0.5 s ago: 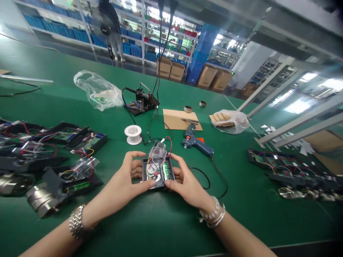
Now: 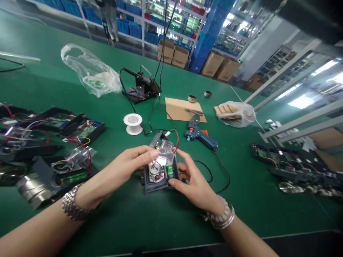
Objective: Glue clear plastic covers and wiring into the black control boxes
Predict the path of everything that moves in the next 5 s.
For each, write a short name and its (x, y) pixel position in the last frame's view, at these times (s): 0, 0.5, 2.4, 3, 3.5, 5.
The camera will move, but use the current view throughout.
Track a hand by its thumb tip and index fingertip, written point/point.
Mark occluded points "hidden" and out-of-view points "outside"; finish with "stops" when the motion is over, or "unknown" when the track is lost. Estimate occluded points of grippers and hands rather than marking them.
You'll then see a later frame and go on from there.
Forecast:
black control box with metal valve: (160, 171) (162, 162) (163, 164) (162, 163) (163, 163) (149, 163)
blue hot glue gun: (198, 133) (197, 131) (210, 210) (197, 203) (196, 204) hidden
clear plastic cover: (165, 152) (164, 150) (162, 160) (161, 159) (162, 159) (157, 163)
left hand: (161, 150)/(163, 157) (169, 152)/(165, 155) (159, 157)/(162, 152) (158, 158)/(162, 154) (159, 158)/(162, 156) (163, 163)/(163, 156)
right hand: (168, 182)/(173, 150) (197, 139)/(201, 129) (195, 234)/(207, 229) (203, 211)/(214, 225) (207, 227)/(209, 231) unknown

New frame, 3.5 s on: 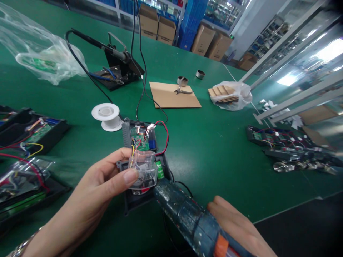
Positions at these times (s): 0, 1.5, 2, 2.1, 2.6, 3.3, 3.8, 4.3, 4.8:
black control box with metal valve: (145, 173) (128, 177) (130, 173) (131, 173) (138, 178) (140, 174) (141, 174) stops
blue hot glue gun: (196, 221) hidden hidden hidden (252, 135) (188, 119) stops
clear plastic cover: (143, 169) (146, 173) (146, 172) (146, 172) (142, 162) (144, 151) (143, 151) (145, 151) (143, 163)
left hand: (138, 167)/(146, 160) (142, 179)/(146, 162) (142, 177)/(145, 163) (141, 176)/(145, 164) (137, 162)/(145, 157) (129, 158)/(141, 158) (144, 167)/(142, 154) (142, 165)/(143, 151) (144, 176)/(141, 150)

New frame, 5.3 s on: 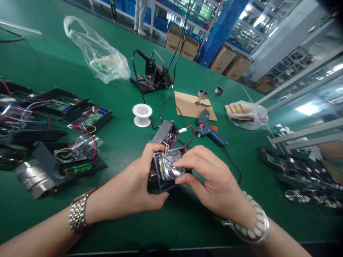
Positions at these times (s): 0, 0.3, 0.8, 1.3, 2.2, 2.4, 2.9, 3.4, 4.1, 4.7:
left hand: (168, 192)/(166, 151) (165, 189)/(168, 155) (173, 187)/(167, 151) (177, 182)/(170, 155) (175, 186)/(171, 157) (175, 185)/(171, 158) (174, 185)/(170, 157) (175, 183)/(170, 156) (178, 180)/(171, 154) (177, 180)/(172, 154)
right hand: (176, 177)/(174, 170) (179, 180)/(173, 174) (177, 176)/(173, 168) (182, 155)/(174, 153) (182, 147)/(180, 147) (180, 154)/(178, 154) (186, 141)/(178, 147) (185, 137)/(179, 140) (180, 145)/(173, 146) (172, 145)/(171, 143)

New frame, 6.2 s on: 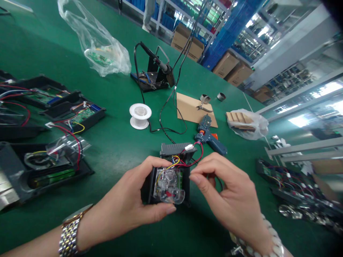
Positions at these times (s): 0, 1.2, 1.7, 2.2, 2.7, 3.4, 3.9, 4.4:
black control box with metal valve: (170, 181) (176, 176) (177, 172) (174, 175) (172, 181) (161, 180) (167, 185) (170, 187)
clear plastic cover: (169, 186) (173, 172) (171, 179) (167, 183) (169, 189) (166, 184) (167, 189) (168, 193)
left hand: (172, 206)/(170, 169) (189, 180)/(175, 164) (183, 197)/(176, 165) (169, 200)/(173, 167) (168, 205)/(174, 171) (161, 198)/(163, 166) (147, 191)/(151, 176) (177, 187)/(177, 173)
right hand: (194, 172)/(194, 177) (179, 178)/(185, 174) (178, 173)/(187, 150) (172, 170)/(184, 145) (162, 214)/(176, 176) (171, 194)/(167, 187) (172, 198)/(168, 194) (174, 207)/(171, 203)

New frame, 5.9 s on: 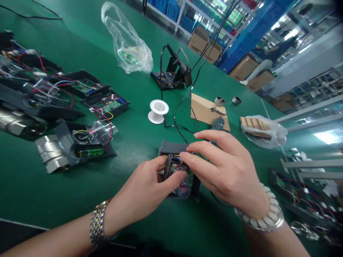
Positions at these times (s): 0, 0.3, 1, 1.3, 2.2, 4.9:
black control box with metal valve: (180, 173) (179, 173) (192, 176) (195, 177) (187, 167) (291, 206)
clear plastic cover: (181, 182) (180, 182) (181, 188) (182, 189) (180, 166) hidden
left hand: (186, 172)/(183, 171) (185, 173)/(182, 173) (183, 186)/(178, 172) (187, 186)/(179, 171) (190, 160)/(184, 163) unknown
right hand: (190, 162)/(184, 158) (194, 155)/(189, 152) (186, 176)/(189, 171) (186, 175)/(190, 171) (182, 158)/(179, 157) (319, 222)/(318, 221)

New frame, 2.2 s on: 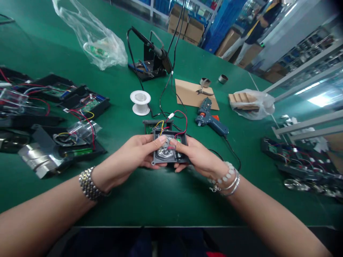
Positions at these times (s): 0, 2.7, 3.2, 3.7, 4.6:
black control box with metal valve: (168, 146) (281, 166) (295, 173) (290, 171) (332, 174)
row of black control boxes with metal valves: (304, 164) (304, 164) (312, 169) (321, 174) outside
right hand: (166, 141)/(166, 142) (306, 174)/(306, 174) unknown

